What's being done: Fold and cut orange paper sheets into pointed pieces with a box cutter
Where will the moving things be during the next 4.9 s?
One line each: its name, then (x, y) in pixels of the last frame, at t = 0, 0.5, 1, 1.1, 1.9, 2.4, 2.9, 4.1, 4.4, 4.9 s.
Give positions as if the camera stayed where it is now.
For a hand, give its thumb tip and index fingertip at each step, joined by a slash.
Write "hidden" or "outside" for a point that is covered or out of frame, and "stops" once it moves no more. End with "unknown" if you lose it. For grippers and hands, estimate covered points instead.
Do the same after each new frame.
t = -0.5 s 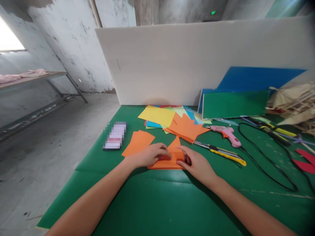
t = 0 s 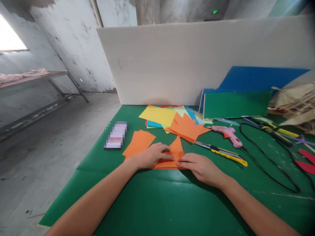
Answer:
left hand: (162, 156)/(174, 161) (167, 158)/(173, 162) (169, 164)/(174, 162) (169, 164)/(174, 162) (169, 164)/(174, 162) (168, 165)/(175, 163) (169, 165)/(174, 163) (167, 160)/(168, 165) (166, 159)/(172, 163) (168, 162)/(173, 164)
right hand: (187, 165)/(176, 166) (185, 168)/(175, 168) (185, 168)/(175, 168) (185, 168)/(174, 168) (193, 165)/(179, 167) (196, 167)/(180, 168) (192, 168)/(179, 169) (170, 172)/(156, 169) (163, 175)/(150, 168) (175, 175)/(163, 170)

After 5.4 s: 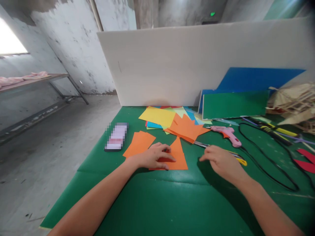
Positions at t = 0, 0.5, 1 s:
yellow box cutter: (222, 152) (216, 151) (210, 163)
left hand: (169, 168)/(175, 162) (169, 170)/(171, 162) (168, 169)/(167, 157)
right hand: (211, 158)/(200, 160) (211, 149)/(202, 143) (200, 162)/(190, 158)

